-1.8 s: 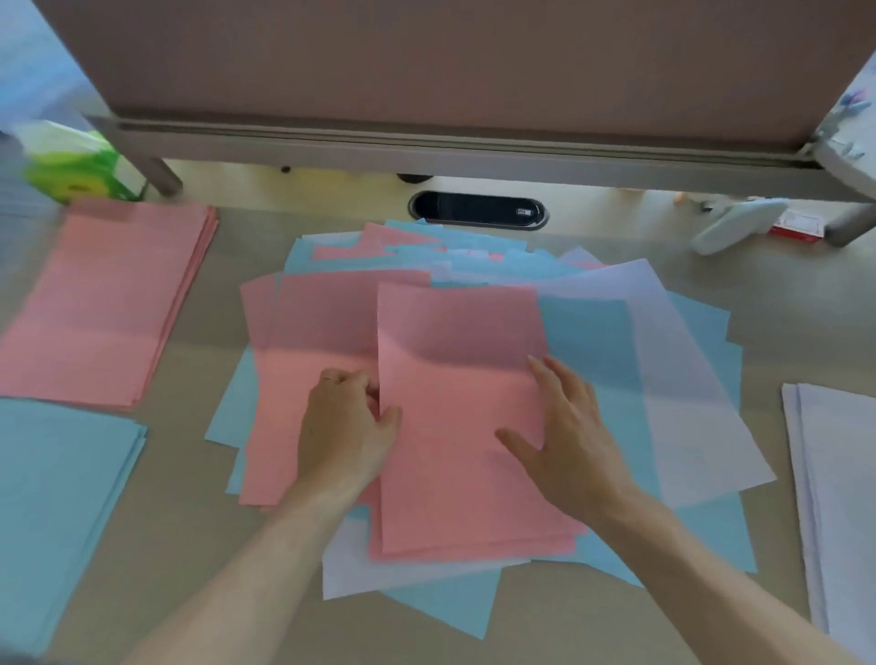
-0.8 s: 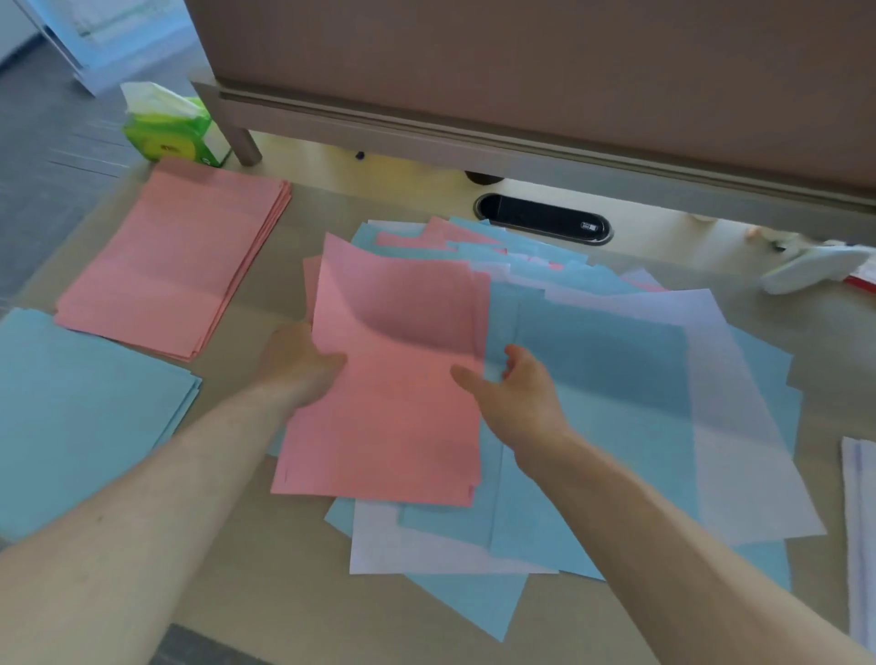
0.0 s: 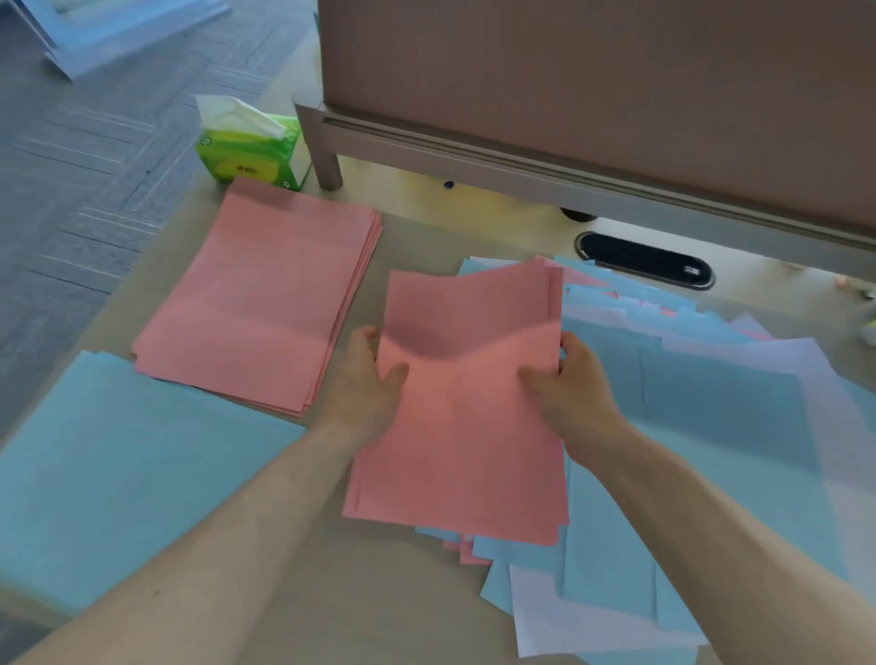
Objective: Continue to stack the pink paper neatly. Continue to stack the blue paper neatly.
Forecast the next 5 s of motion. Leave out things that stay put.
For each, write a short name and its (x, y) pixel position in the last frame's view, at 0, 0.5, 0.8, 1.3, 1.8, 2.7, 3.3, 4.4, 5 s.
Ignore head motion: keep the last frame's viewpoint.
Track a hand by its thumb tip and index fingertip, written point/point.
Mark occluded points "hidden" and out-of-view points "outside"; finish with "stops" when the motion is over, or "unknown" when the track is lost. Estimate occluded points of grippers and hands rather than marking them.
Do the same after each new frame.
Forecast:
bunch of pink paper sheets: (465, 398) (310, 302) (268, 281) stops
bunch of blue paper sheets: (671, 459) (671, 459) (671, 459) (671, 459) (671, 459) (671, 459) (601, 452) (554, 454) (598, 458)
left hand: (406, 363)/(381, 333) (237, 278)/(245, 260) (205, 250)/(210, 234) (218, 268)/(201, 237) (270, 281)/(247, 221) (618, 483)/(590, 416) (614, 437)/(553, 427) (536, 457)/(544, 443) (629, 449)/(592, 437)
right hand: (530, 379)/(524, 354) (366, 306)/(379, 291) (316, 290)/(336, 268) (296, 284)/(318, 285) (318, 291)/(371, 261) (750, 532)/(792, 471) (762, 519)/(836, 476) (693, 440)/(716, 438) (675, 479)/(724, 443)

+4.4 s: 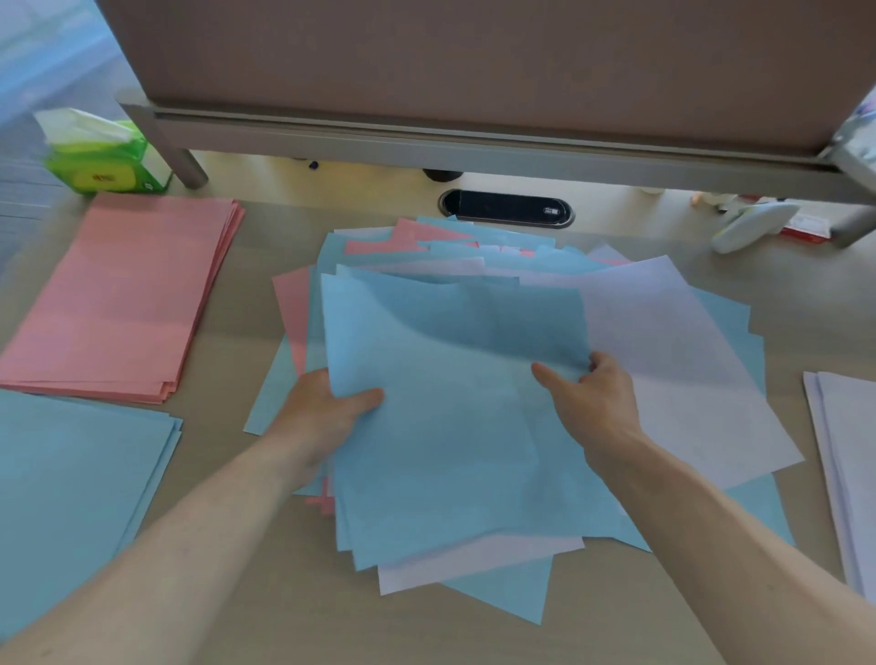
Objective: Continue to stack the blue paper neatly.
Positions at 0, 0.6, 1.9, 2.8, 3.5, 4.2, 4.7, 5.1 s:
bunch of blue paper sheets: (463, 411) (500, 410) (491, 401) (458, 271) (324, 268) (51, 476) (71, 493) (78, 478)
left hand: (380, 401)/(383, 387) (464, 379)/(442, 376) (425, 383)/(424, 343) (388, 312)/(362, 262) (217, 339)/(208, 293) outside outside outside
right hand: (529, 362)/(566, 360) (528, 404)/(576, 363) (514, 378)/(575, 343) (518, 310)/(536, 263) (391, 287)/(387, 268) (19, 402)/(9, 394) (55, 422)/(55, 400) (68, 401)/(81, 353)

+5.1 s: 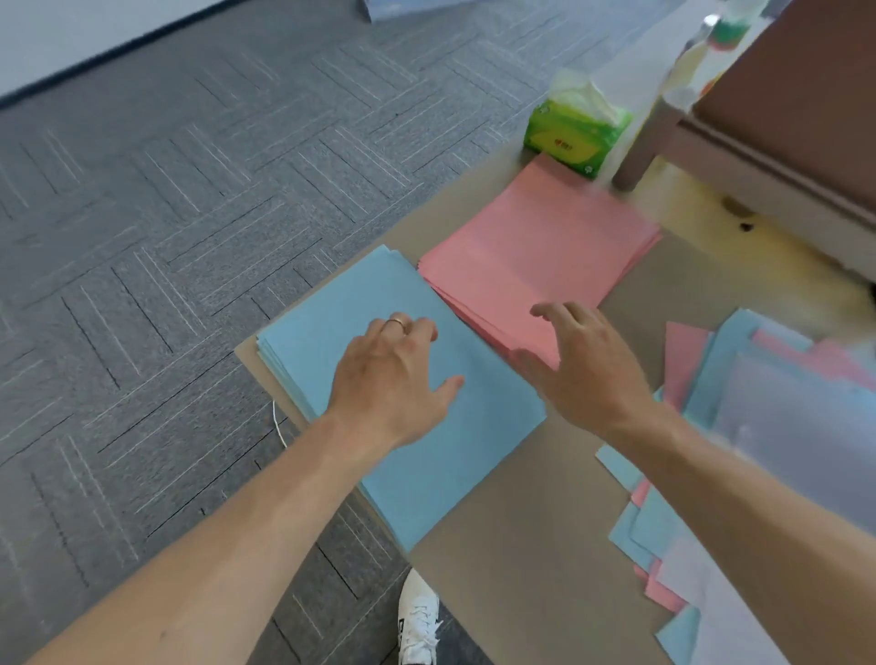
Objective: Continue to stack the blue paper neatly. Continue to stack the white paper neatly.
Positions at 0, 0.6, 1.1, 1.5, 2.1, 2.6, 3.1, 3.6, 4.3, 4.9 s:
bunch of white paper sheets: (801, 439) (801, 439) (801, 439) outside outside outside (839, 657) (827, 541) (847, 508) outside
left hand: (463, 373)/(430, 338) outside/(875, 477) outside outside outside outside (864, 647)/(742, 565) (806, 491)/(762, 471) (835, 459)/outside outside
right hand: (517, 350)/(535, 311) outside outside outside outside outside outside outside outside outside

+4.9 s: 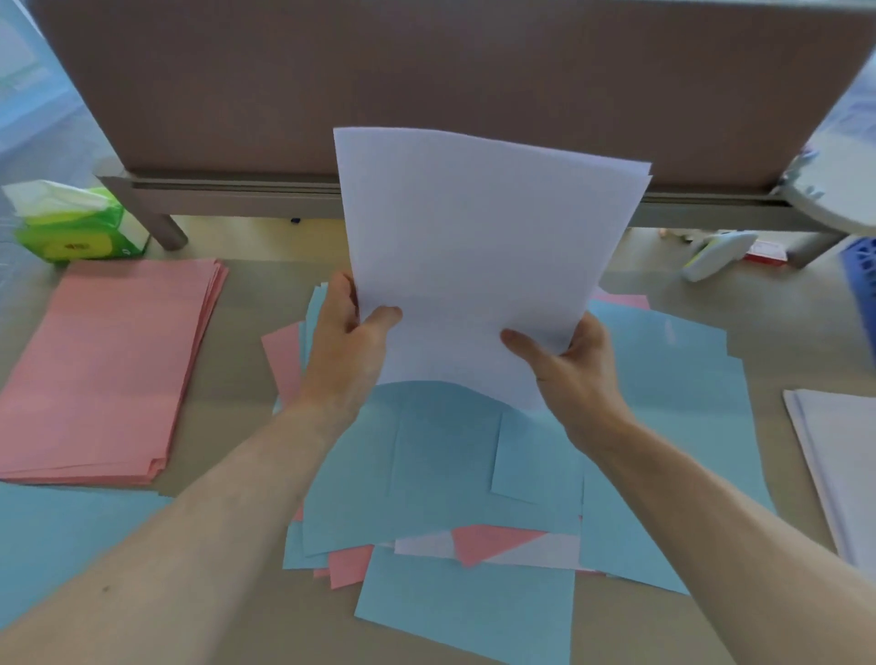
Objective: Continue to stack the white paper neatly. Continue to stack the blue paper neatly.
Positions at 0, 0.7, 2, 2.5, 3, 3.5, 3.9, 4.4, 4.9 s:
bunch of white paper sheets: (479, 267) (818, 440) (871, 534) outside outside outside outside outside hidden
bunch of blue paper sheets: (547, 452) (547, 452) (547, 452) (547, 452) (738, 477) (668, 411) (614, 407) (505, 414) (425, 407)
left hand: (391, 315)/(388, 281) (747, 405)/(744, 433) outside (689, 468)/(626, 409) (638, 448)/(610, 455) (553, 395)/(546, 416) (534, 388)/(508, 371) (421, 403)/(414, 407) (367, 394)/(359, 412)
right hand: (505, 337)/(519, 313) outside outside (822, 496)/(811, 420) (655, 510)/(678, 426) (620, 450)/(640, 385) (572, 444)/(607, 382) (521, 451)/(536, 389) (463, 445)/(489, 382)

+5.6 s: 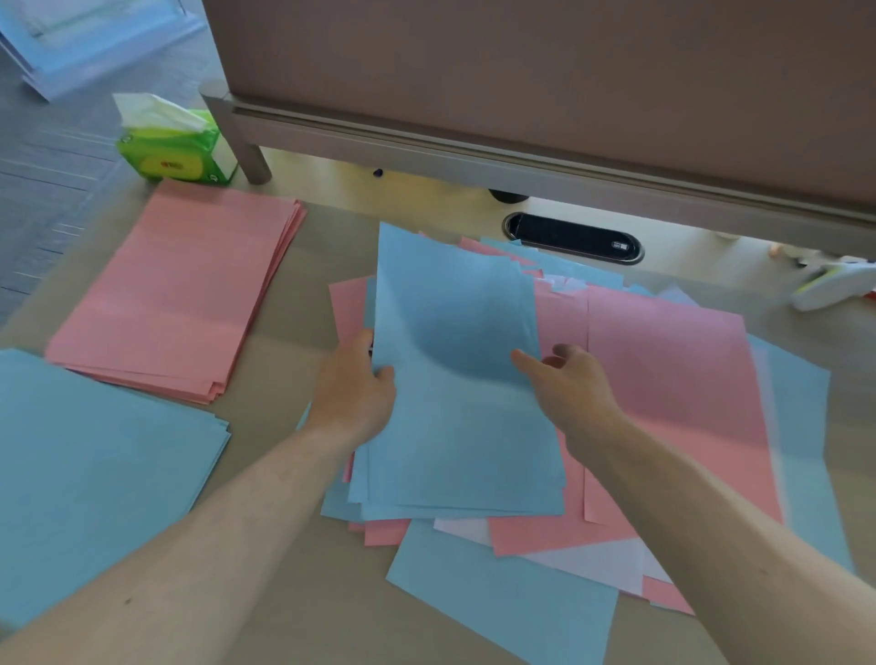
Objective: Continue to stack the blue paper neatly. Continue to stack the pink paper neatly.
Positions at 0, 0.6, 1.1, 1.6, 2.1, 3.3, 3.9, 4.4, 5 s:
bunch of blue paper sheets: (458, 381) (391, 371) (389, 254) (405, 231) (312, 281) (109, 474) (103, 478) stops
bunch of pink paper sheets: (657, 404) (657, 404) (657, 404) (657, 404) (657, 404) (657, 404) (657, 404) (657, 404) (625, 418)
left hand: (381, 368)/(393, 354) (296, 347)/(282, 378) (287, 258)/(305, 251) (311, 261)/(294, 226) (191, 319)/(205, 344) outside (60, 501)/(4, 444) (431, 410)/(403, 335) (590, 390)/(563, 367)
right hand: (518, 347)/(555, 342) (453, 383)/(478, 337) (454, 299)/(475, 286) (484, 278)/(490, 248) (399, 282)/(391, 276) (105, 412)/(103, 390) (91, 445)/(97, 377) (511, 399)/(536, 342) (584, 438)/(622, 383)

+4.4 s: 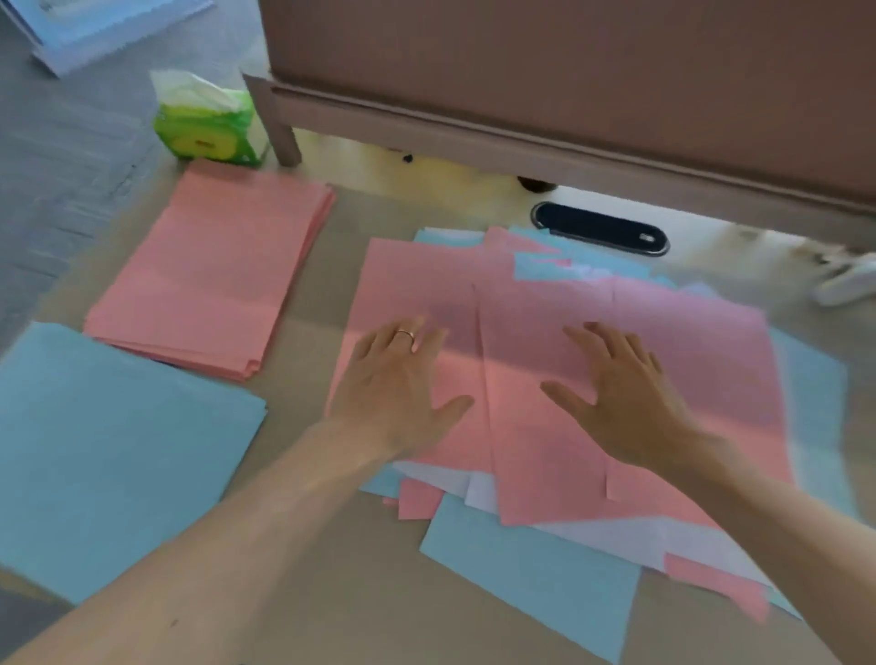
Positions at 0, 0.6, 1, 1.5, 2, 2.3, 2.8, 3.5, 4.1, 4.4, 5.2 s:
bunch of pink paper sheets: (547, 391) (701, 405) (707, 396) (575, 388) (436, 344) (433, 343) (512, 182) (468, 193) (194, 264) (204, 267) (227, 262)
left hand: (472, 391)/(442, 319) (621, 378)/(594, 356) (618, 352)/(609, 380) (526, 341)/(493, 340) (367, 296)/(358, 313) (389, 303)/(368, 290) (418, 195)/(440, 185) (379, 233)/(388, 206) (137, 245)/(130, 230) (155, 249)/(137, 234) (513, 374)/(494, 354)
right hand: (548, 383)/(570, 329) (616, 424)/(651, 373) (624, 415)/(654, 356) (558, 416)/(583, 363) (471, 378)/(505, 325) (466, 385)/(502, 337) (556, 251)/(583, 229) (531, 261)/(531, 244) (274, 265)/(276, 270) (281, 277)/(279, 262) (583, 421)/(617, 385)

